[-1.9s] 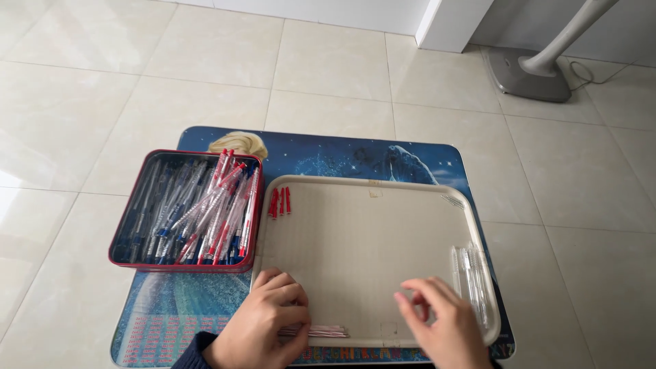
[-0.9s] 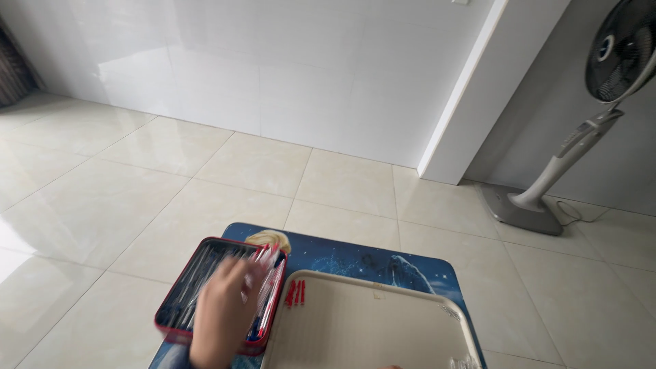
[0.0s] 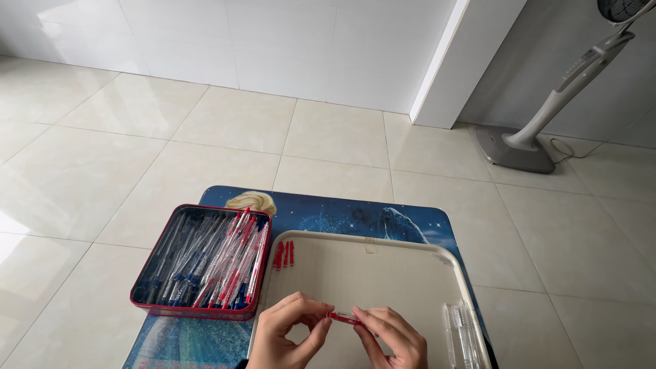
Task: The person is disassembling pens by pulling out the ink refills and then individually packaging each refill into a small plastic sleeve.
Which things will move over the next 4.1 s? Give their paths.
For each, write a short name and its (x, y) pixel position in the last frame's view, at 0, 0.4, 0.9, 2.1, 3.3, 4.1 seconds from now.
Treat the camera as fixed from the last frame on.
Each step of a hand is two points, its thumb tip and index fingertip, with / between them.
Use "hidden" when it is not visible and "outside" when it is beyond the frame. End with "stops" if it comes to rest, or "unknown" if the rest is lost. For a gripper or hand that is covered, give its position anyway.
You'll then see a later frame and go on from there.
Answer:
clear pen barrel: (354, 321) (351, 319) (349, 323) (350, 312) (395, 343) (456, 264)
red pen plunger: (339, 318) (339, 315) (338, 320) (287, 247) (276, 260) (276, 260)
red ink refill: hidden hidden hidden hidden (349, 330) (338, 339)
left hand: (331, 327)/(332, 319) (328, 323)/(329, 317) (332, 325)/(325, 328) (295, 267)/(297, 255) (323, 340)/(333, 342) (321, 344)/(325, 345)
right hand: (358, 331)/(352, 314) (355, 329)/(355, 316) (354, 335)/(353, 321) (360, 326)/(356, 317) (382, 347)/(369, 321) (441, 274)/(457, 282)

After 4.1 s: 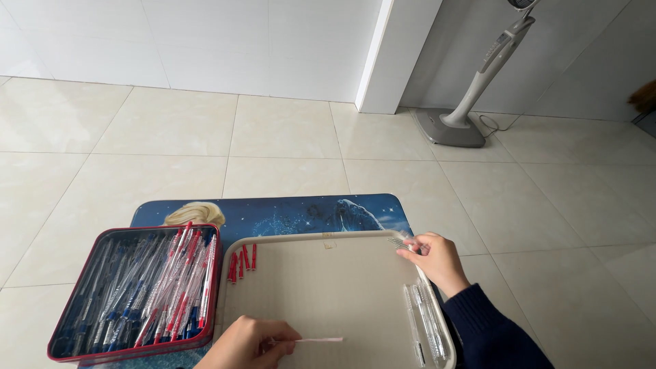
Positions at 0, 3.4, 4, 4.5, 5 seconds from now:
clear pen barrel: hidden hidden hidden (193, 261) (326, 333)
left hand: (290, 349)/(294, 348) (208, 276)/(202, 291) (205, 273)/(200, 291) (208, 274)/(200, 284) (308, 328)/(298, 335)

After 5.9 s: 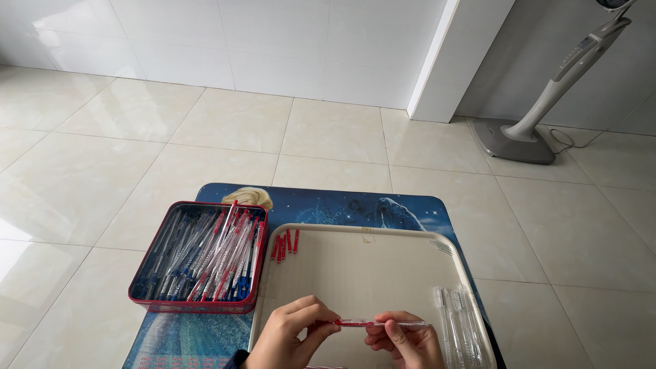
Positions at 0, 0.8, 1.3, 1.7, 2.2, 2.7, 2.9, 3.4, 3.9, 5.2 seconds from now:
clear pen barrel: (384, 324) (394, 312) (394, 320) (389, 330) (439, 316) (409, 328) (420, 327) (441, 328) (462, 251) hidden
red pen plunger: (352, 323) (306, 274) (295, 234) (284, 247) (284, 247) (284, 247) (284, 247) hidden hidden hidden
red ink refill: hidden hidden hidden (344, 327) (343, 322) (338, 322) (337, 324) (303, 366) hidden hidden
left hand: (337, 331)/(333, 332) (296, 278)/(293, 294) (314, 259)/(304, 255) (334, 341)/(337, 336) (316, 326)/(325, 328) (315, 328)/(325, 330) (303, 330)/(310, 332) (281, 368)/(292, 355) (288, 329)/(289, 334) (225, 266)/(215, 262)
right hand: (388, 324)/(375, 322) (406, 313)/(391, 307) (395, 321)/(384, 320) (387, 333)/(381, 330) (425, 316)/(413, 318) (376, 332)/(371, 325) (383, 328)/(378, 322) (410, 327)/(412, 311) (443, 254)/(445, 252) (410, 323)/(414, 300)

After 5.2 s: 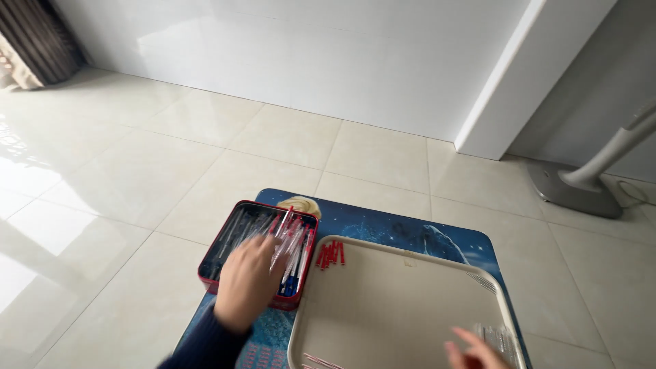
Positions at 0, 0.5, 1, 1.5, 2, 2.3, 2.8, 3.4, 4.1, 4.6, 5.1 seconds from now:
clear pen barrel: hidden (271, 231) (411, 341) (417, 345) (419, 352) (418, 346) (422, 347) (423, 360) (435, 337) (439, 340) (421, 347)
red pen plunger: hidden hidden (387, 343) (387, 337) (387, 345) (387, 340) (387, 341) (386, 349) (347, 257) (340, 249) (340, 249)
left hand: (284, 258)/(276, 253) (268, 244)/(264, 246) (384, 357)/(387, 339) (372, 340)/(377, 332) (374, 354)/(374, 345) (373, 346)/(377, 335) (370, 344)/(366, 337) (367, 344)/(363, 361) (344, 273)/(333, 284) (378, 309)/(371, 309) (377, 352)/(379, 342)
right hand: (445, 351)/(452, 330) (399, 348)/(396, 339) (401, 349)/(389, 340) (410, 351)/(400, 340) (411, 358)/(399, 348) (413, 352)/(401, 342) (414, 350)/(402, 343) (412, 364)/(402, 355) (439, 339)/(424, 332) (423, 342)/(411, 338) (409, 350)/(406, 343)

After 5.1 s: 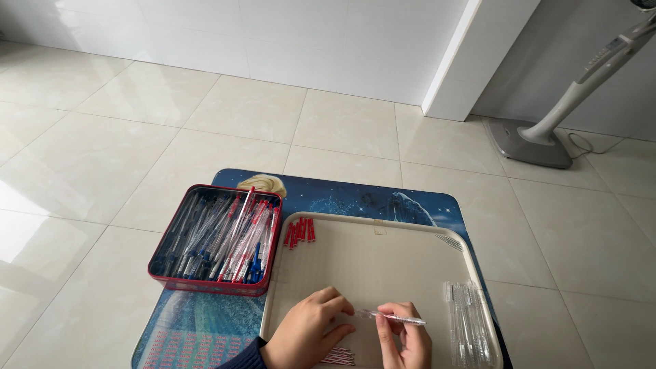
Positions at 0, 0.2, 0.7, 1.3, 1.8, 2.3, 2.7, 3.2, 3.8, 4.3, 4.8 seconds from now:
clear pen barrel: (392, 317) (390, 325) (388, 314) (392, 320) (444, 311) (434, 292) (448, 302) (477, 317) hidden hidden hidden
red ink refill: (379, 316) (378, 322) (380, 316) (382, 319) (361, 310) (316, 334) (317, 351) hidden hidden hidden hidden
clear pen barrel: hidden hidden hidden hidden hidden hidden hidden hidden (250, 224) (350, 300) (383, 305)
left hand: (348, 328)/(349, 318) (347, 326)/(346, 322) (349, 333)/(349, 320) (346, 334)/(350, 317) (337, 314)/(342, 313) (294, 331)/(306, 329) (312, 349)/(309, 336) (314, 334)/(309, 326) (253, 238)/(239, 240) (339, 305)/(341, 293) (341, 316)/(341, 307)
right hand: (380, 321)/(377, 314) (376, 325)/(371, 320) (375, 319)/(368, 316) (377, 320)/(371, 317) (434, 314)/(421, 308) (425, 310)/(409, 291) (452, 325)/(455, 322) (471, 332)/(486, 323) (377, 315)/(375, 308) (359, 319)/(351, 304) (383, 304)/(375, 299)

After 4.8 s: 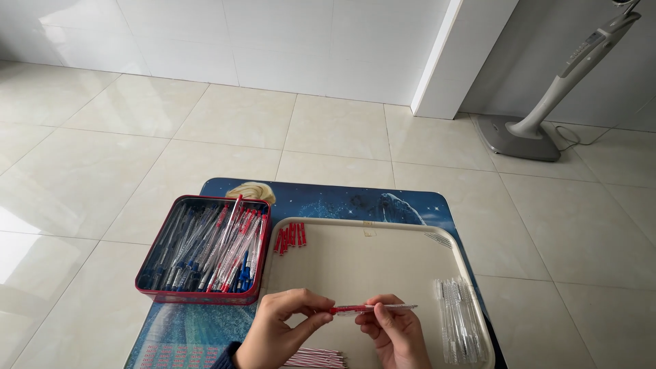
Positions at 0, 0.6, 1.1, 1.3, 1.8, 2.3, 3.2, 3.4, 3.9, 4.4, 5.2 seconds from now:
clear pen barrel: (375, 309) (379, 314) (392, 298) (391, 298) (404, 315) (433, 317) (471, 233) (449, 227) (466, 297) (468, 313) hidden
red pen plunger: (347, 309) (348, 314) (318, 282) (299, 241) (299, 234) stops
red ink refill: hidden hidden hidden hidden (361, 312) (328, 312) (315, 321) (316, 323) (315, 333) (319, 346) hidden
left hand: (332, 322)/(332, 313) (332, 319)/(326, 320) (307, 286)/(304, 291) (301, 257)/(294, 260) (343, 321)/(352, 301) (327, 317)/(335, 312) (321, 326)/(324, 323) (322, 327)/(324, 326) (322, 332)/(324, 334) (322, 346)/(326, 347) (239, 261)/(225, 256)
right hand: (377, 307)/(368, 302) (374, 318)/(367, 311) (396, 300)/(384, 290) (397, 300)/(385, 291) (387, 315)/(380, 311) (413, 315)/(404, 309) (451, 249)/(448, 243) (435, 242)/(438, 242) (475, 304)/(476, 277) (459, 314)/(475, 306) (363, 325)/(364, 318)

